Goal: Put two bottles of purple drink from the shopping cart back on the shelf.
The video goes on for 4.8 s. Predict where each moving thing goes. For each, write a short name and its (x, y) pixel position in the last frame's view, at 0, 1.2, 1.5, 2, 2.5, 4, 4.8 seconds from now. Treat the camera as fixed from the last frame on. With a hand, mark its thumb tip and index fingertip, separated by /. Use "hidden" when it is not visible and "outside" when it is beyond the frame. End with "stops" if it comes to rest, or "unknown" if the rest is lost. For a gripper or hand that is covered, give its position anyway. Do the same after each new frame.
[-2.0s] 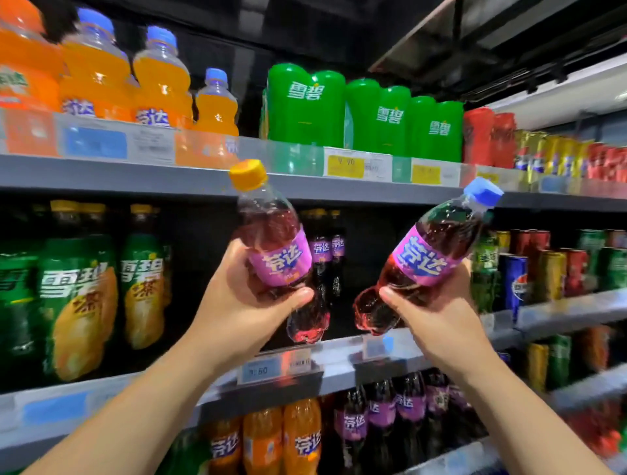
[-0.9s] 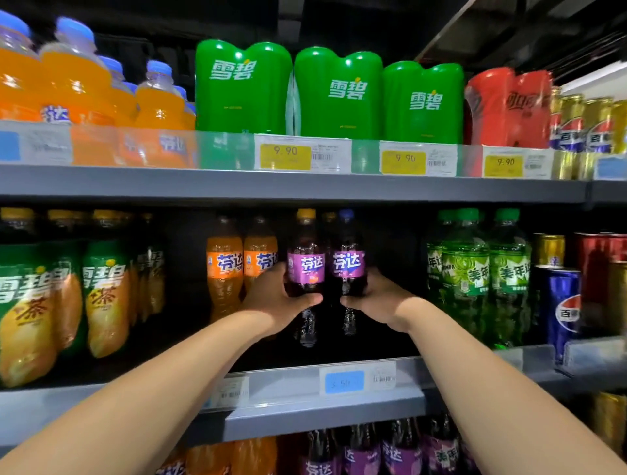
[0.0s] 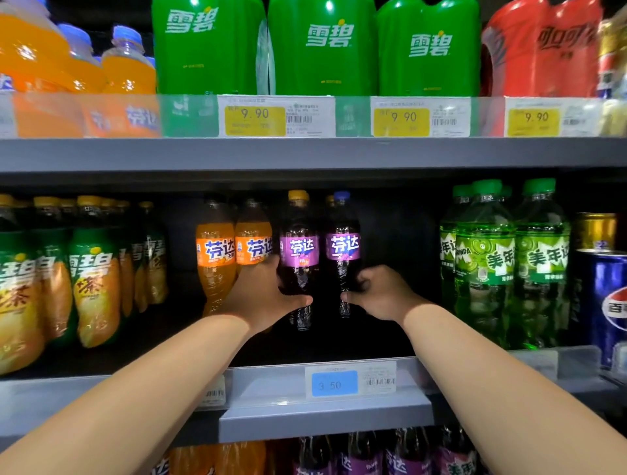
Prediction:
purple Fanta bottle with yellow cap: (300, 260) (300, 258) (300, 258) (267, 267) hidden hidden hidden
purple Fanta bottle with blue cap: (343, 255) (340, 253) (340, 253) (309, 262) hidden hidden hidden
left hand: (313, 292)/(289, 264) (308, 288)/(275, 256) (299, 279)/(276, 268) (177, 366)/(188, 289) unknown
right hand: (341, 295)/(351, 295) (341, 293)/(355, 284) (341, 279)/(356, 276) (215, 366)/(222, 289) unknown

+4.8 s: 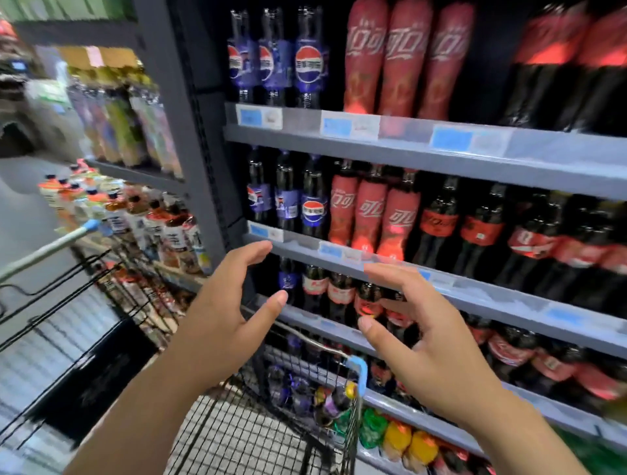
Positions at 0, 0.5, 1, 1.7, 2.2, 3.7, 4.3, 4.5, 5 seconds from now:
purple Fanta bottle with yellow cap: (335, 404) (335, 404) (335, 404) (335, 402) (334, 408) outside (320, 468) (331, 455) outside
purple Fanta bottle with yellow cap: outside outside outside outside outside outside (291, 456) (299, 421) (449, 415)
left hand: (283, 290)/(272, 243) (258, 309)/(269, 264) (293, 363)/(300, 344) (336, 422)/(339, 389) (338, 419)/(341, 394) outside outside/(302, 436) (298, 448)/(302, 405) (455, 455)/(452, 395)
right hand: (367, 316)/(363, 269) (309, 348)/(329, 301) (312, 427)/(332, 398) outside/(344, 450) (324, 474)/(340, 452) outside outside (302, 459)/outside (447, 473)/(518, 467)

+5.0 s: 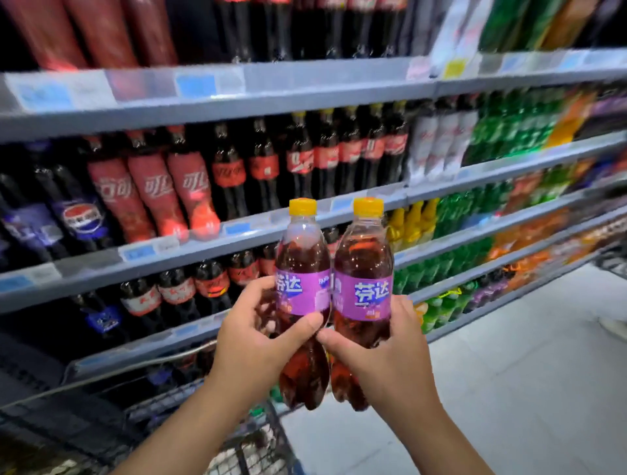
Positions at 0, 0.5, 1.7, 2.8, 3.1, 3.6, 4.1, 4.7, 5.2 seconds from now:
purple Fanta bottle with yellow cap: (362, 302) (598, 179) outside outside outside (625, 19) (623, 18) (616, 18) (608, 19)
purple Fanta bottle with yellow cap: (303, 302) (521, 181) outside outside outside (609, 19) stops
left hand: (317, 322)/(297, 287) (549, 193)/(505, 164) outside outside outside (616, 35)/(599, 10) (617, 34)/(598, 12) (616, 36)/(598, 16) (616, 35)/(596, 19)
right hand: (318, 337)/(351, 299) (578, 205)/(572, 181) outside outside outside (615, 34)/outside (611, 35)/(624, 25) (606, 40)/(614, 36) (603, 39)/(605, 39)

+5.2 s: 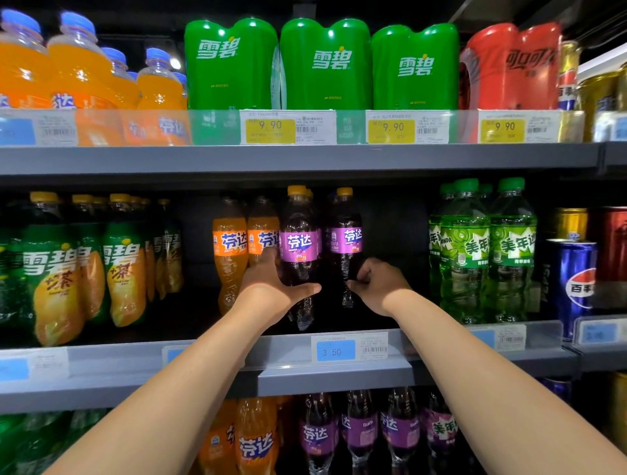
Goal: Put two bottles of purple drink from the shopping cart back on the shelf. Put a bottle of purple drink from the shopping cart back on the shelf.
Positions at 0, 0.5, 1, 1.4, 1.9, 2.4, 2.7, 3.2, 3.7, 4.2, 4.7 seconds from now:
left hand: (318, 282)/(283, 253) (317, 284)/(287, 253) (316, 279)/(286, 252) (271, 300)/(253, 256) outside unknown
right hand: (348, 279)/(357, 277) (342, 287)/(356, 284) (347, 269)/(358, 272) (321, 285)/(320, 257) outside unknown

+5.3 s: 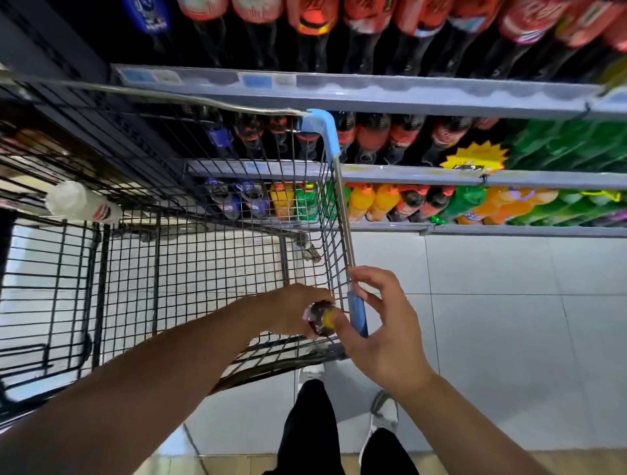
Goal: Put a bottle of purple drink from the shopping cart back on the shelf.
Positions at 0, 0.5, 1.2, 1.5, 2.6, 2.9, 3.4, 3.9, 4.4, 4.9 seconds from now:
purple Fanta bottle with yellow cap: (321, 317) (275, 272) hidden hidden hidden hidden hidden hidden hidden hidden
left hand: (313, 335)/(325, 308) (284, 282)/(282, 232) unknown
right hand: (333, 313)/(349, 273) (307, 300)/(328, 243) unknown

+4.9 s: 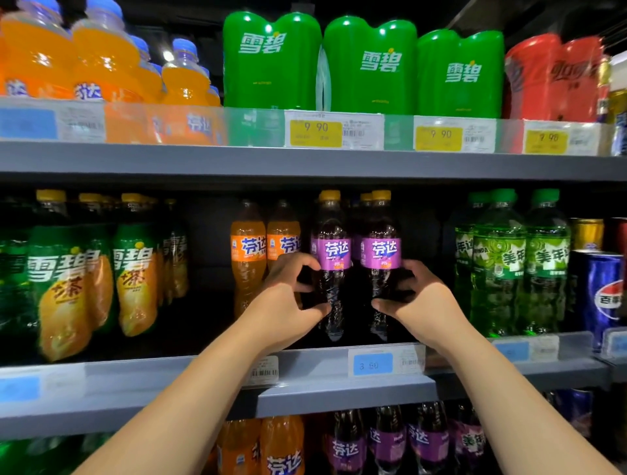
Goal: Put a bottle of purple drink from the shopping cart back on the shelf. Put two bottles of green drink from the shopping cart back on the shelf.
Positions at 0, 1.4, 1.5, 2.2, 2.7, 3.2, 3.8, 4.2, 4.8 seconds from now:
green Sprite tea bottle with yellow cap: (135, 265) (135, 265) (135, 265) (135, 265) (131, 264) (130, 266) (122, 270) (130, 270) (125, 272)
left hand: (327, 307)/(324, 268) outside/(30, 313) outside (57, 293)/(37, 250) (51, 300)/(52, 263) (52, 302)/(63, 269) (55, 306)/(60, 273) (46, 303)/(48, 273) (52, 307)/(54, 281)
right hand: (371, 304)/(392, 264) (115, 401)/(145, 310) (62, 406)/(99, 317) (114, 283)/(161, 246) (113, 290)/(134, 267) (110, 294)/(136, 268) (104, 304)/(127, 275) (109, 303)/(132, 271) (102, 310)/(129, 272)

